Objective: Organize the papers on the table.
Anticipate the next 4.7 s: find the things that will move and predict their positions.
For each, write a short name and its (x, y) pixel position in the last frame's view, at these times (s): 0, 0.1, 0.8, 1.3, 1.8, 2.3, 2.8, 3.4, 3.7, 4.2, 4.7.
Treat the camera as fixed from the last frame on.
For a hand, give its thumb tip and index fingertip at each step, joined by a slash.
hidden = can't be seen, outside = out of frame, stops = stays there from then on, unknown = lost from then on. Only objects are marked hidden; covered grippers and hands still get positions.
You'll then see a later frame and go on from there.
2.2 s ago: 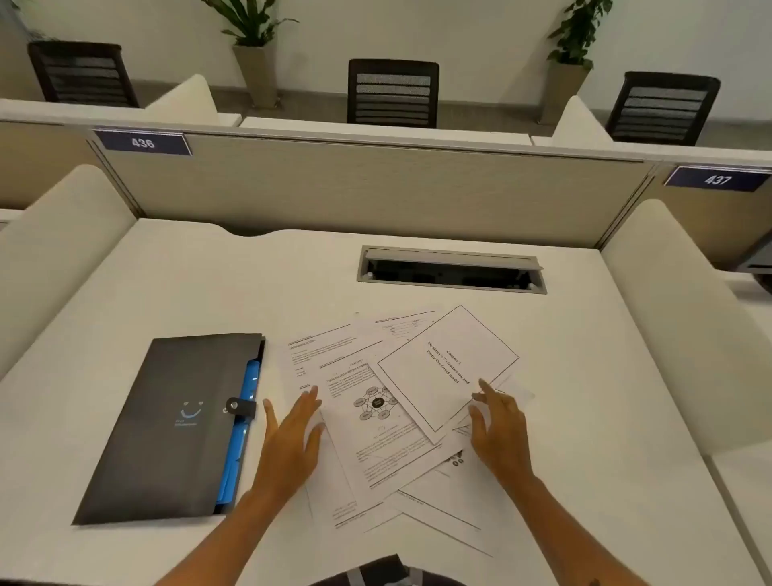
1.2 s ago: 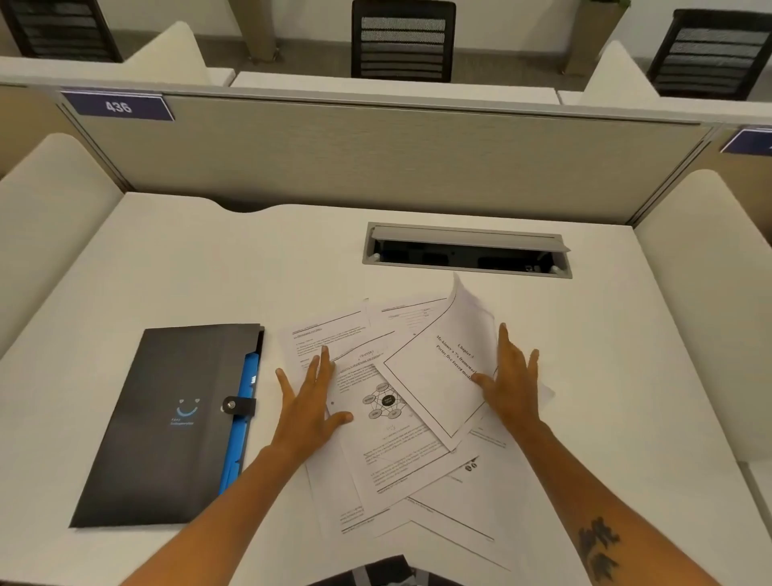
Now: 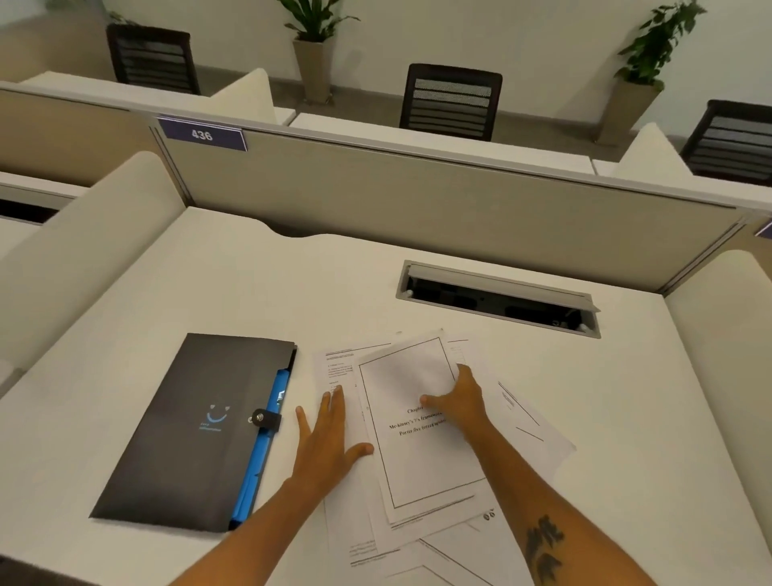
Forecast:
papers with bordered chapter title page: (420, 423) (420, 424) (419, 437) (423, 422) (406, 457) (347, 499) (350, 481) (349, 457) (358, 458) (362, 472) (357, 477)
sheet with printed table: (464, 353) (464, 353) (464, 353) (464, 353) (464, 353) (464, 353) (464, 353) (457, 420) (437, 433) hidden hidden
left hand: (374, 439)/(331, 386) (374, 439)/(331, 386) (372, 438)/(329, 397) (370, 416)/(365, 397) (365, 448)/(349, 417) (308, 478)/(297, 466) (310, 463)/(300, 453) (317, 453)/(308, 443) (325, 455)/(318, 442) (335, 469)/(326, 453) (333, 485)/(324, 462)
right hand: (420, 401)/(451, 371) (421, 402)/(446, 378) (441, 439)/(454, 424) (456, 426)/(470, 406) (438, 459)/(455, 439) (471, 450)/(480, 445) (476, 458)/(537, 428) (514, 462)/(514, 458) (476, 512)/(479, 503) (426, 551)/(421, 520) (440, 525)/(431, 496)

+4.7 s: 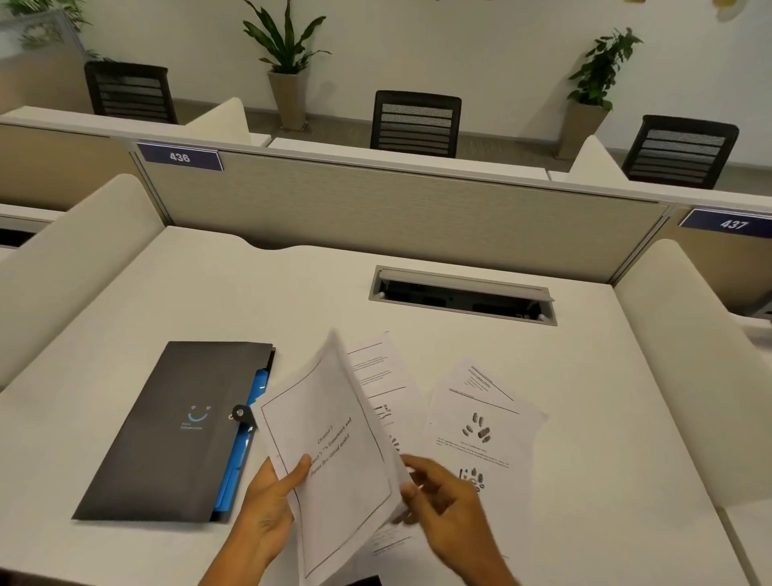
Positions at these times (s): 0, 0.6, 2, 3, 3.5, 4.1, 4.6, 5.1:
papers with bordered chapter title page: (332, 452) (322, 450) (331, 451) (333, 485) (301, 474) (293, 470) (303, 466) (348, 479)
sheet with seed-shaped pictures: (478, 459) (478, 459) (463, 447) hidden hidden hidden hidden hidden
sheet with sunburst and sketches: (399, 441) (399, 441) (399, 441) (399, 441) (399, 441) (379, 472) (391, 462) (407, 478)
left hand: (311, 463)/(302, 447) (304, 460)/(295, 445) (311, 460)/(305, 441) (313, 486)/(313, 474) (292, 493)/(289, 485) (280, 483)/(279, 467) (288, 478)/(286, 462) (313, 476)/(314, 464)
right hand: (402, 477)/(396, 457) (483, 448)/(528, 397) (521, 407)/(524, 389) (382, 415)/(372, 393) (390, 458)/(441, 412) (395, 475)/(437, 439) (453, 431)/(447, 434) (429, 444)/(417, 461)

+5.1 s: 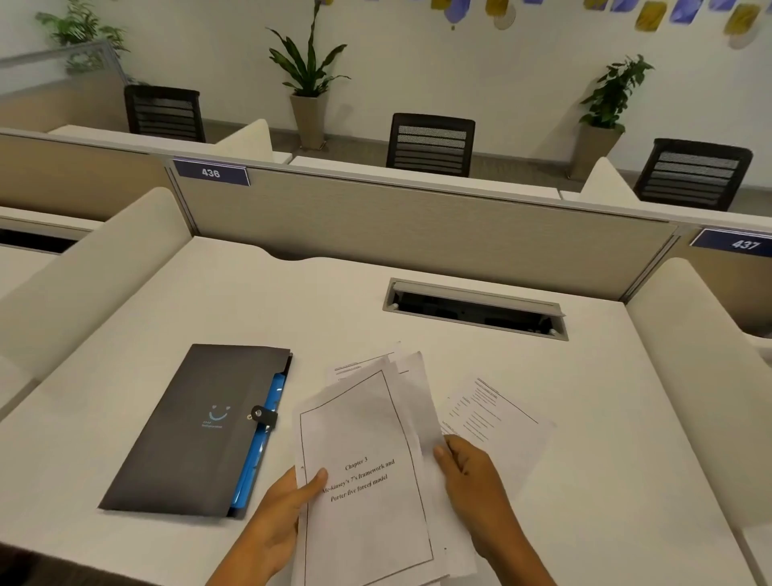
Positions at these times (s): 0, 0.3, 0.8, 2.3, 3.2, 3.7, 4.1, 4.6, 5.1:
papers with bordered chapter title page: (362, 478) (359, 484) (322, 479) (346, 471) (342, 480) (322, 470) (326, 465) (328, 462) (344, 459)
sheet with list and text: (496, 435) (496, 435) (496, 435) (448, 450) hidden hidden hidden hidden hidden
sheet with text paragraphs: (362, 364) (362, 364) (362, 364) (362, 364) (362, 364) (383, 401) (394, 415) (394, 404) (376, 386)
left hand: (328, 474)/(328, 465) (327, 480)/(328, 472) (296, 492)/(294, 478) (312, 473)/(310, 459) (308, 489)/(308, 475) (288, 480)/(288, 466) (291, 480)/(289, 465) (294, 470)/(293, 456) (309, 472)/(308, 459)
right hand: (441, 447)/(429, 462) (415, 454)/(396, 470) (483, 441)/(519, 413) (482, 426)/(482, 406) (401, 432)/(420, 417) (387, 467)/(442, 413) (433, 451)/(436, 446) (463, 449)/(458, 439) (429, 464)/(420, 451)

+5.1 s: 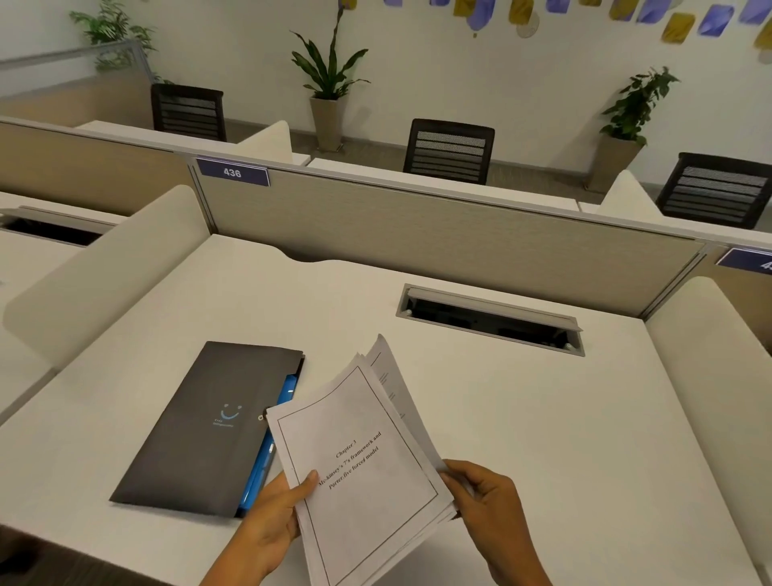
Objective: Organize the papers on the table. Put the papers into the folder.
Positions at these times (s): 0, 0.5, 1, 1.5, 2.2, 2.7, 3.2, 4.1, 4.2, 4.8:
gray and blue folder: (215, 423) (215, 423) (215, 423) (215, 423) (215, 423) (215, 423) (215, 423) (242, 422) (257, 421) (338, 439)
papers with bordered chapter title page: (353, 466) (366, 458) (397, 474) (421, 435) (423, 449) (422, 449) (461, 477) (441, 460) (428, 453) (440, 433)
sheet with text paragraphs: (398, 399) (399, 361) hidden hidden hidden hidden hidden hidden hidden hidden
left hand: (319, 477)/(318, 464) (333, 476)/(333, 460) (362, 474)/(355, 449) (378, 427)/(373, 399) (387, 446)/(370, 410) (381, 446)/(369, 412) (279, 468)/(258, 433) (237, 432)/(247, 398) (249, 427)/(259, 395) (345, 431)/(344, 406)
right hand: (441, 477)/(433, 464) (446, 486)/(424, 470) (440, 448)/(444, 442) (455, 439)/(464, 419) (449, 461)/(479, 432) (449, 463)/(463, 446) (488, 489)/(500, 482) (480, 473)/(483, 459) (468, 461)/(468, 446) (472, 407)/(473, 391)

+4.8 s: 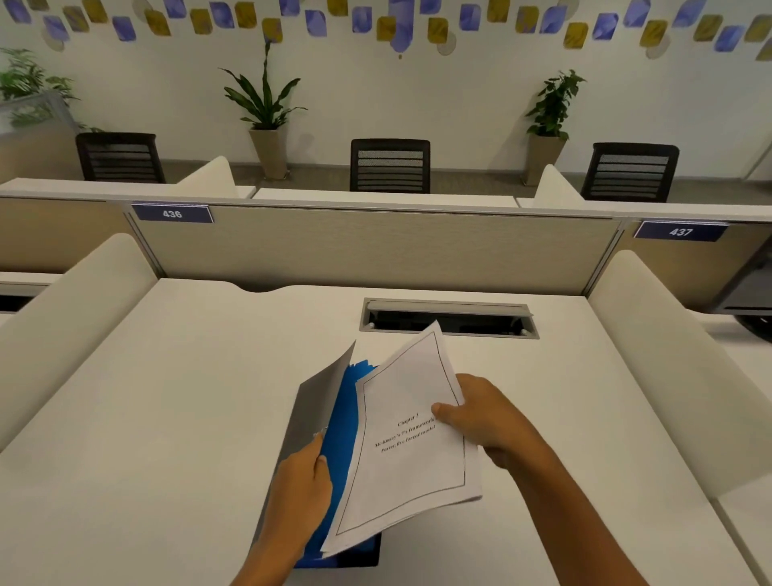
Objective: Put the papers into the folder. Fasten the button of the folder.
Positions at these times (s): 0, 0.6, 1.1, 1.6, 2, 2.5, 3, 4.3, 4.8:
gray and blue folder: (311, 462) (345, 462) (360, 464) (363, 461) (363, 468) (368, 474) stops
papers with bordered chapter title page: (408, 435) (385, 426) (370, 434) (370, 450) (404, 443) hidden hidden hidden hidden
left hand: (317, 452)/(314, 428) (336, 451)/(330, 425) (343, 453)/(341, 427) (354, 455)/(347, 431) (398, 475)/(383, 436) (417, 516)/(403, 478) (389, 506)/(384, 483) (329, 485)/(332, 462) (300, 476)/(296, 469)
right hand: (433, 404)/(433, 388) (405, 392)/(409, 374) (375, 425)/(379, 410) (378, 448)/(380, 451) (420, 444)/(427, 440) (428, 463)/(429, 454) (414, 466)/(411, 462) (420, 472)/(435, 461) (439, 499)/(435, 499)

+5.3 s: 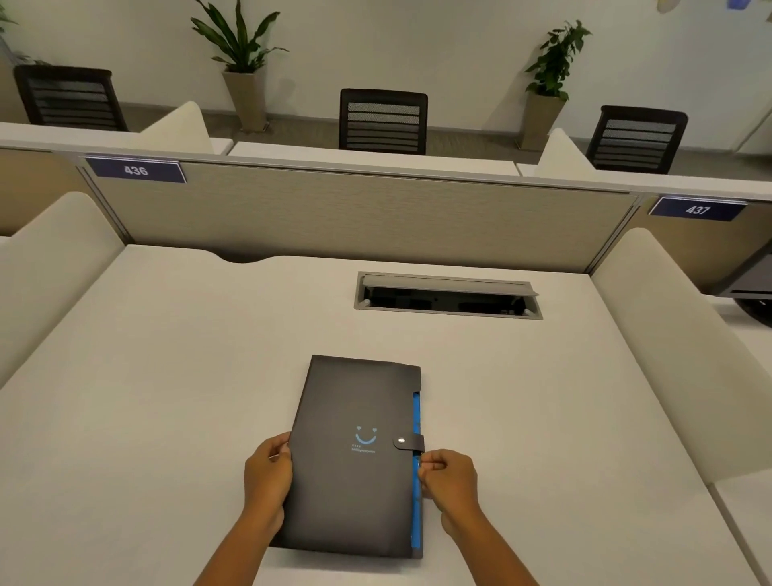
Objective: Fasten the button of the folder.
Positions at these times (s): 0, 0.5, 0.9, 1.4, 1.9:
gray and blue folder: (355, 448) (312, 367) (289, 327) (297, 307) (296, 304)
left hand: (284, 445)/(290, 435) (246, 367)/(252, 361) (227, 322)/(237, 319) (242, 298)/(253, 299) (242, 299)/(245, 299)
right hand: (428, 474)/(419, 467) (374, 384)/(370, 378) (345, 339)/(341, 335) (352, 318)/(347, 316) (349, 312)/(345, 311)

